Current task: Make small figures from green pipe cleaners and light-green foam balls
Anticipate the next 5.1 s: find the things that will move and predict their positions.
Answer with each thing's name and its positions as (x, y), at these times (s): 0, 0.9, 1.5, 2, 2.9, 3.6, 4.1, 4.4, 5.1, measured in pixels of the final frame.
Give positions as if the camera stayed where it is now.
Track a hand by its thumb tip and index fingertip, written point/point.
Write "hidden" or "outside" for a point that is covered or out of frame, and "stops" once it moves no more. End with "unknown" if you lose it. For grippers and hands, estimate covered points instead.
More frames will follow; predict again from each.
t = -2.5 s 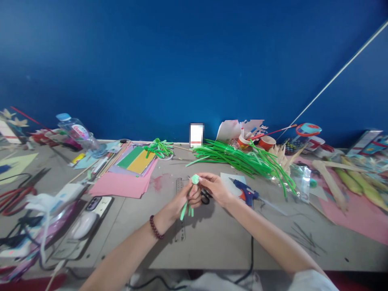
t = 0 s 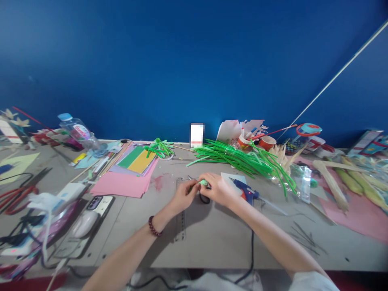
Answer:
right hand: (204, 187)/(199, 184) (204, 183)/(197, 178) (205, 178)/(196, 170) (203, 181)/(196, 175) (203, 181)/(197, 166) (201, 178)/(198, 172) (200, 180)/(196, 173) (200, 177)/(197, 174) (199, 179)/(197, 178)

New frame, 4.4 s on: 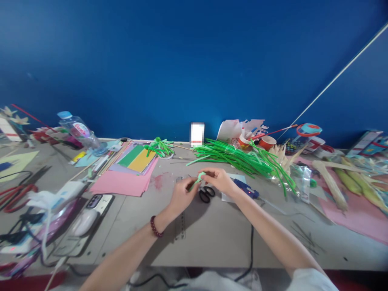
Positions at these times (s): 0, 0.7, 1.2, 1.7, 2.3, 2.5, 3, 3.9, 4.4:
light-green pipe cleaner figure with round head: (199, 179) (198, 179) (198, 175) (195, 181) (187, 178) (187, 178) (188, 179) (175, 167) (174, 169)
left hand: (200, 183)/(200, 184) (195, 185)/(196, 187) (196, 179)/(196, 180) (199, 178)/(196, 182) (190, 176)/(189, 181) (189, 175)/(190, 180) (190, 177)/(189, 181) (177, 169)/(178, 174) (177, 169)/(177, 173)
right hand: (200, 177)/(197, 174) (198, 178)/(197, 177) (201, 179)/(194, 167) (198, 186)/(194, 165) (253, 193)/(248, 191) (254, 216)/(251, 208) (252, 216)/(248, 207) (207, 175)/(205, 178) (214, 169)/(211, 169)

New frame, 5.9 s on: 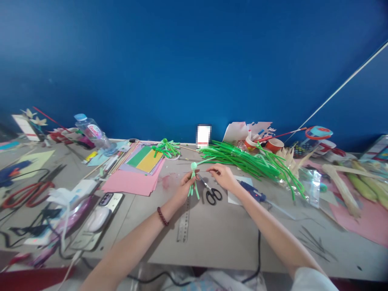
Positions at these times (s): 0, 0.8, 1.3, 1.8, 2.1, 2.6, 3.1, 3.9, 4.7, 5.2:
light-green pipe cleaner figure with round head: (193, 173) (194, 174) (192, 175) (190, 174) (189, 174) (188, 171) (182, 168) (186, 173) (201, 181) (202, 182)
black-handled scissors: (210, 192) (210, 192) (210, 192) (210, 192) (210, 192) (209, 191) (214, 190) (212, 190) (234, 181) (233, 182)
thin dark wire: (203, 171) (199, 173) (197, 173) (196, 173) (194, 172) (186, 171) (181, 169) (189, 172) (205, 180) (207, 182)
left hand: (196, 177)/(198, 172) (196, 174)/(199, 176) (194, 173)/(196, 179) (191, 173)/(193, 179) (191, 172)/(192, 178) (189, 171)/(191, 177) (184, 167)/(187, 172) (186, 172)/(190, 176) (202, 178)/(206, 183) (204, 179)/(208, 185)
right hand: (211, 171)/(206, 172) (208, 174)/(203, 174) (208, 176)/(204, 173) (207, 175)/(204, 172) (217, 167)/(214, 169) (212, 197)/(215, 197) (213, 195)/(215, 195) (205, 191)/(209, 197) (221, 183)/(225, 183) (221, 183)/(226, 183)

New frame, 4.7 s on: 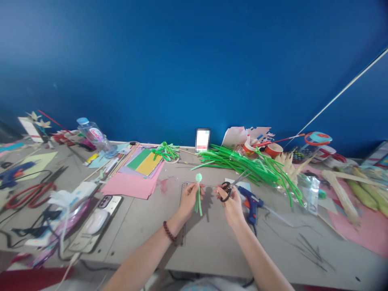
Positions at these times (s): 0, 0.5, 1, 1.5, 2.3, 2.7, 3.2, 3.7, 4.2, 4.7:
light-green pipe cleaner figure with round head: (199, 185) (200, 186) (201, 186) (202, 187) (189, 180) (193, 182) stops
black-handled scissors: (231, 187) (230, 188) (231, 187) (231, 188) (206, 199) (207, 196) stops
left hand: (200, 183)/(204, 188) (202, 184)/(205, 189) (203, 184)/(206, 190) (203, 184)/(206, 190) (190, 178)/(193, 182) (194, 181)/(198, 185) stops
right hand: (218, 188)/(222, 188) (218, 188)/(224, 188) (219, 188)/(225, 188) (219, 188)/(225, 188) (200, 199)/(204, 204) (200, 197)/(205, 204) stops

